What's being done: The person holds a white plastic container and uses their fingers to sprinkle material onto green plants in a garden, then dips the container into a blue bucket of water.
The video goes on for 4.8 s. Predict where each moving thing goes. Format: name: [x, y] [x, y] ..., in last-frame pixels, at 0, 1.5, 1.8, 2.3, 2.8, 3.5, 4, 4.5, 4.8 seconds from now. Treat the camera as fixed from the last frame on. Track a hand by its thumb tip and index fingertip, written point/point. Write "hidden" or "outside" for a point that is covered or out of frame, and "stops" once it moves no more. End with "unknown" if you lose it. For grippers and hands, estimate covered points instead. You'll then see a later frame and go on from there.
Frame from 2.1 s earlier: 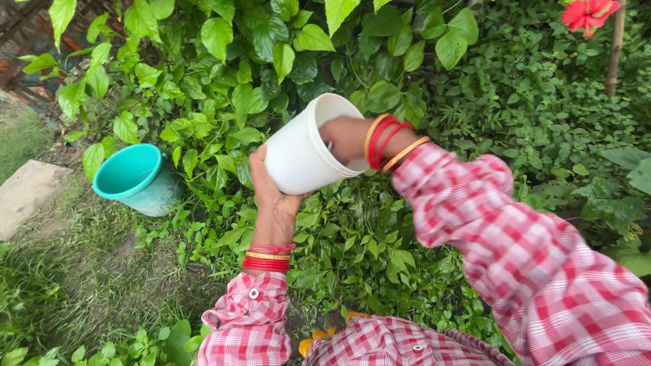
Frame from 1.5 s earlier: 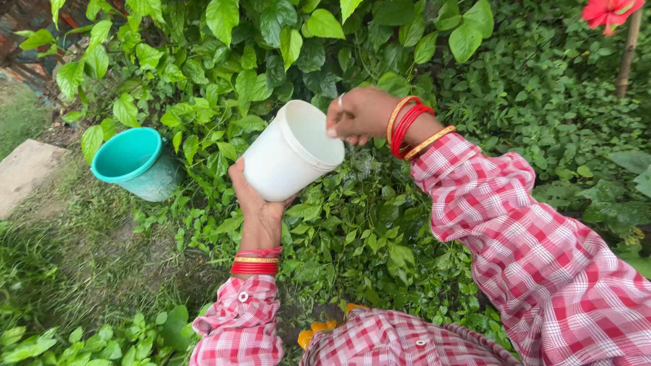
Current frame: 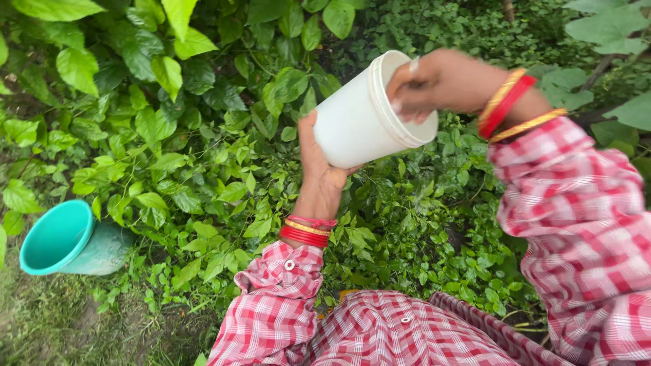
white plastic container: [370, 112] [413, 172] [438, 179] [461, 181] [470, 183] [479, 201] [492, 218] [472, 213] [463, 206]
left hand: [310, 111]/[339, 104] [360, 154]/[385, 158] [382, 158]/[409, 163] [403, 156]/[430, 161] [412, 159]/[434, 165] [425, 170]/[448, 177] [442, 179]/[466, 189] [425, 180]/[450, 191] [415, 177]/[440, 186]
right hand: [402, 105]/[390, 97] [426, 175]/[420, 163] [493, 173]/[496, 164] [537, 173]/[549, 166] [476, 186]/[476, 182] [504, 206]/[499, 198] [498, 232]/[494, 214] [499, 226]/[494, 215] [475, 195]/[472, 193]

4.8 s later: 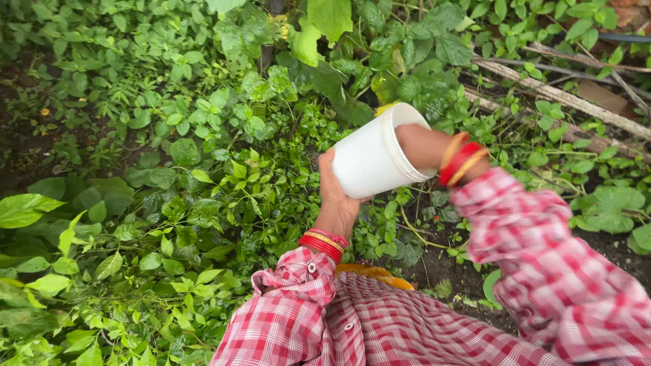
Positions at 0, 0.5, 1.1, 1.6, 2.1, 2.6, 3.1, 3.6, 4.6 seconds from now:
white plastic container: [382, 153] [371, 133] [385, 132] [394, 132] [405, 139] [418, 151] [419, 158] [385, 172] [338, 187]
left hand: [330, 146]/[355, 143] [317, 132]/[344, 126] [329, 127]/[355, 123] [338, 126]/[362, 124] [351, 126]/[380, 123] [366, 135]/[394, 136] [368, 139]/[396, 141] [336, 158]/[362, 154] [289, 186]/[312, 179]
right hand: [387, 138]/[384, 137] [372, 140]/[360, 133] [392, 131]/[382, 122] [479, 81]/[488, 72] [438, 124]/[433, 127] [422, 158]/[416, 152] [482, 142]/[475, 131] [475, 125]/[471, 115] [345, 189]/[338, 180]

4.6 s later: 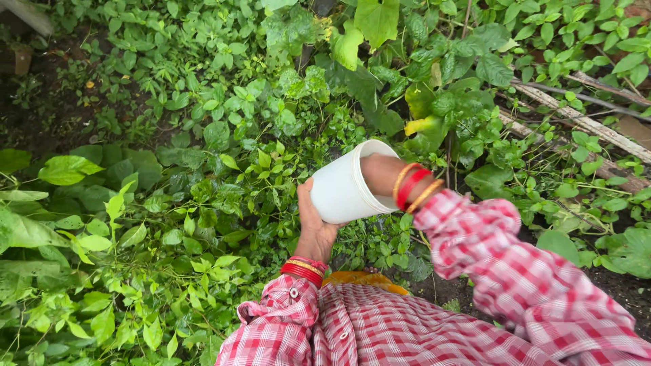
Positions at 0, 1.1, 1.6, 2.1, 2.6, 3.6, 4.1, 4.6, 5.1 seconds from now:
white plastic container: [356, 183] [344, 170] [329, 178] [314, 194] [291, 212] [285, 222] [260, 231] [231, 246] [217, 263]
left hand: [307, 180]/[329, 175] [295, 172]/[316, 165] [280, 187]/[301, 176] [267, 205]/[288, 195] [244, 228]/[266, 214] [240, 252]/[259, 234] [213, 267]/[231, 243] [180, 291]/[198, 262] [169, 309]/[187, 275]
right hand: [362, 185]/[356, 176] [394, 116]/[397, 104] [341, 149]/[337, 149] [313, 196]/[301, 193] [327, 156]/[321, 150] [290, 229]/[279, 229] [260, 198]/[259, 198] [241, 166]/[241, 162] [231, 265]/[225, 258]

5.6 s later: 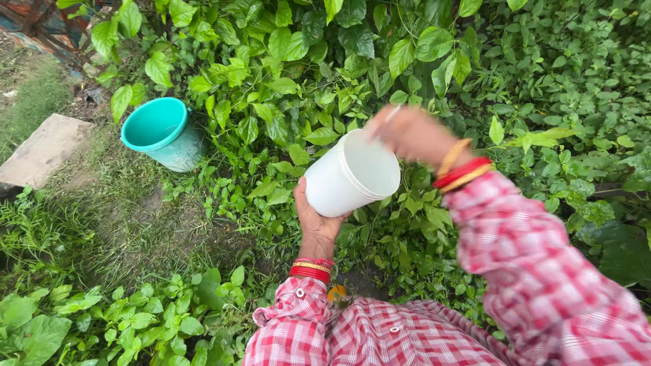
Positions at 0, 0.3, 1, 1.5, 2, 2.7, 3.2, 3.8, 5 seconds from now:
white plastic container: [351, 173] [348, 149] [305, 171] [312, 166] [327, 157] [311, 105] [315, 102] [290, 126] [278, 141]
left hand: [298, 179]/[323, 168] [295, 156]/[318, 146] [254, 185]/[279, 169] [260, 178]/[284, 165] [272, 159]/[300, 149] [256, 109]/[288, 103] [257, 107]/[289, 99] [238, 135]/[266, 123] [224, 153]/[250, 140]
right hand: [381, 133]/[377, 139] [390, 109]/[390, 109] [345, 128]/[345, 126] [338, 130]/[343, 128] [316, 154]/[313, 153] [294, 118]/[292, 117] [322, 92]/[318, 89] [339, 82]/[340, 77] [296, 90]/[298, 91]

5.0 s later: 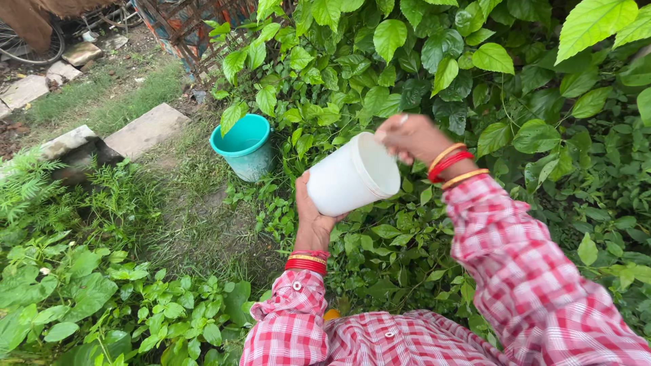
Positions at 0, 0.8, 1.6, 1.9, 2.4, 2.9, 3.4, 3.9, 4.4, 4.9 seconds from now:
white plastic container: [352, 175] [330, 190] [343, 194] [369, 191] [410, 175] [473, 158] [526, 134] [559, 123] [583, 135] [585, 130]
left hand: [304, 173]/[327, 167] [284, 188]/[304, 183] [298, 189]/[319, 184] [325, 179]/[347, 178] [363, 160]/[386, 163] [422, 139]/[449, 144] [468, 112]/[500, 120] [496, 101]/[532, 111] [520, 111]/[554, 123] [519, 108]/[551, 122]
right hand: [383, 135]/[383, 136] [361, 168]/[361, 169] [395, 181]/[403, 188] [387, 184]/[384, 183] [473, 151]/[479, 146] [475, 169]/[460, 160] [543, 126]/[539, 125] [636, 96]/[639, 94] [586, 126]/[578, 132] [585, 133]/[576, 135]

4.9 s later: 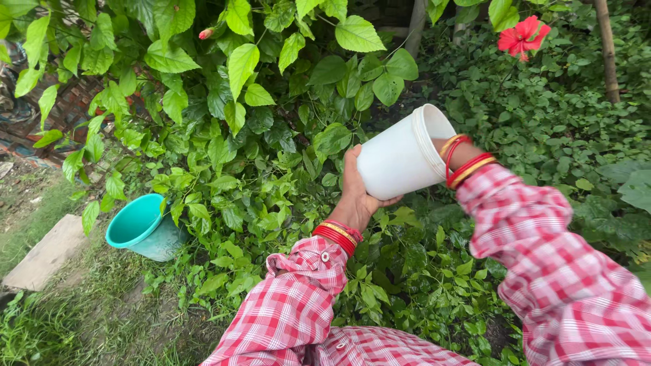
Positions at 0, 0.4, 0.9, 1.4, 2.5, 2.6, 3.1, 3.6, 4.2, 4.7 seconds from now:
white plastic container: [406, 154] [413, 163] [444, 173] [449, 171] [279, 181] [270, 189] [249, 206] [254, 226] [245, 255] [203, 275]
left hand: [356, 146]/[384, 151] [362, 153]/[389, 158] [392, 159]/[420, 165] [397, 157]/[424, 164] [226, 185]/[253, 179] [217, 193]/[246, 183] [194, 212]/[225, 202] [201, 230]/[228, 223] [189, 259]/[214, 249] [145, 289]/[174, 269]
right hand: [405, 157]/[402, 158] [480, 126]/[479, 122] [457, 160]/[458, 159] [451, 153]/[448, 153] [315, 138]/[320, 133] [300, 153]/[304, 148] [272, 179]/[282, 185] [245, 236]/[249, 239] [229, 260]/[233, 261] [221, 251]/[225, 249]

